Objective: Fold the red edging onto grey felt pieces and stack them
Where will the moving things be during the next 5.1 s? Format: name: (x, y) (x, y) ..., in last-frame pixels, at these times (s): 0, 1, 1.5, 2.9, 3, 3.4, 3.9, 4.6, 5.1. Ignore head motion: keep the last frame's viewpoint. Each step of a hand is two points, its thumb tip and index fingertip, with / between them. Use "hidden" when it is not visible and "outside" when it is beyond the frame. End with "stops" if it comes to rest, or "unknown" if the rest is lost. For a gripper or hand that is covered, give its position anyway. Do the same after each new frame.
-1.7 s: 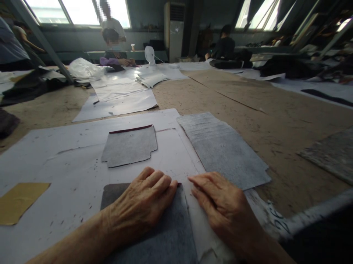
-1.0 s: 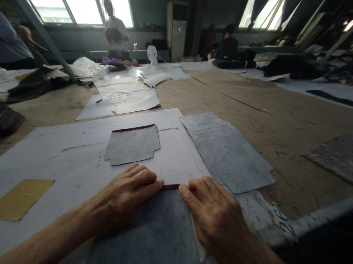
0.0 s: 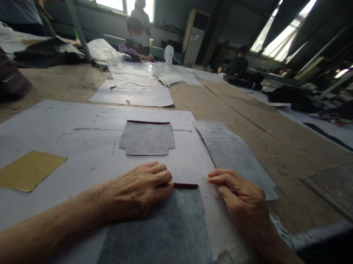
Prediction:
grey felt piece with red edging: (160, 229) (148, 224) (145, 221) (141, 218) (140, 218) (141, 222) (142, 227) (132, 243) (149, 199)
left hand: (164, 189)/(171, 193) (143, 188)/(157, 189) (131, 183)/(148, 186) (109, 210)/(133, 198) (108, 214)/(131, 198) (108, 216)/(127, 205) (104, 203)/(121, 188) (112, 197)/(119, 196) (108, 182)/(109, 179)
right hand: (221, 182)/(209, 186) (182, 193)/(164, 181) (165, 194)/(154, 184) (148, 192)/(129, 178) (148, 192)/(129, 178) (151, 189)/(122, 180) (151, 186)/(149, 192) (145, 206)/(131, 212) (167, 174)/(169, 182)

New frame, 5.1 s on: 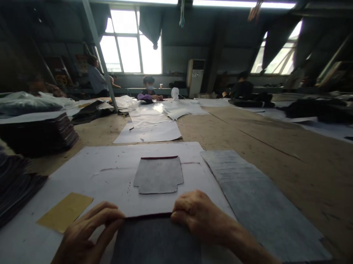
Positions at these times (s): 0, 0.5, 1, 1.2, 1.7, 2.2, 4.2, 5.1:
grey felt piece with red edging: (156, 246) (159, 210) (158, 176) (157, 174) (153, 176) (160, 176) stops
grey felt piece with red edging: (268, 216) (268, 216) (268, 216) (268, 216) (268, 216) (268, 216) (262, 199) outside
left hand: (121, 224)/(122, 221) (129, 182)/(126, 187) (142, 153)/(139, 156) (143, 154)/(140, 156) (141, 157)/(142, 156) (152, 160)/(152, 151) (238, 216)/(244, 210) (204, 216)/(195, 213)
right hand: (175, 216)/(177, 226) (180, 177)/(178, 194) (179, 168)/(183, 175) (177, 168)/(182, 170) (176, 167)/(181, 168) (261, 249)/(259, 243) (294, 204)/(291, 217) unknown

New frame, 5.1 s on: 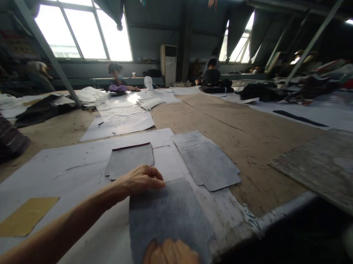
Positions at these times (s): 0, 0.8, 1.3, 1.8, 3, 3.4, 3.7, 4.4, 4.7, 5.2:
grey felt piece with red edging: (168, 220) (148, 238) (148, 235) (149, 232) (150, 233) (145, 235) (143, 237) (135, 238) (135, 241) (129, 233)
left hand: (166, 182)/(163, 183) (162, 197)/(166, 193) (163, 191)/(172, 193) (161, 198)/(172, 194) (153, 195)/(164, 191) (146, 201)/(157, 197) (147, 200)/(156, 197) (128, 196)/(141, 197) (126, 201)/(139, 202) (111, 200)/(128, 199)

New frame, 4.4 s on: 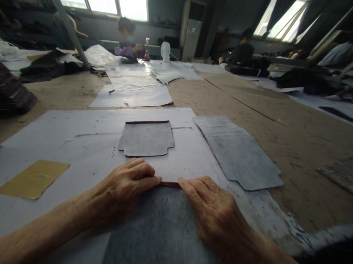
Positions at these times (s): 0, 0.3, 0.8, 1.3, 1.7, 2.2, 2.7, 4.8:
grey felt piece with red edging: (157, 229) (155, 230) (146, 220) (144, 219) (144, 211) (143, 212) (144, 216) (137, 176)
left hand: (150, 180)/(165, 184) (147, 185)/(161, 188) (129, 180)/(149, 183) (130, 188)/(139, 194) (115, 176)/(130, 179) (116, 203)/(126, 209) (116, 204)/(130, 206) unknown
right hand: (199, 197)/(179, 185) (187, 197)/(175, 195) (170, 192)/(157, 186) (158, 190)/(150, 190) (155, 189)/(144, 189) (152, 188)/(132, 175) (153, 185)/(130, 179) (172, 172)/(176, 169)

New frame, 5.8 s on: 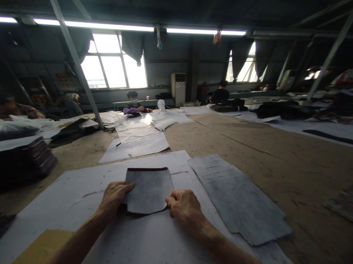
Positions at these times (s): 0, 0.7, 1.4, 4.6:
grey felt piece with red edging: (244, 207) (244, 207) (244, 207) outside
left hand: (137, 183)/(135, 188) (132, 184)/(128, 193) (132, 185)/(125, 184) (180, 242)/(189, 241)
right hand: (169, 198)/(169, 209) (169, 199)/(167, 204) (196, 208)/(194, 211) unknown

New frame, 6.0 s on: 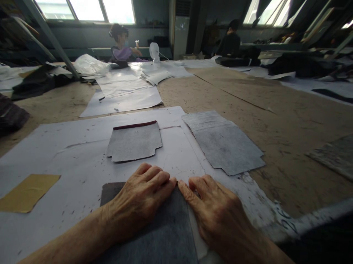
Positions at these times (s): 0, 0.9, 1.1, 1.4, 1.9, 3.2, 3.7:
grey felt piece with red edging: (152, 229) (142, 233) (141, 233) (137, 231) (130, 232) (120, 225) (118, 228)
left hand: (166, 188)/(178, 183) (149, 193)/(158, 191) (149, 194)/(156, 192) (144, 192)/(155, 190) (128, 195)/(142, 190) (104, 189)/(121, 191) (107, 195)/(115, 199)
right hand: (196, 197)/(180, 188) (199, 184)/(182, 182) (194, 176)/(181, 177) (166, 195)/(155, 192) (162, 198)/(150, 187) (150, 194)/(135, 188) (133, 194)/(129, 196)

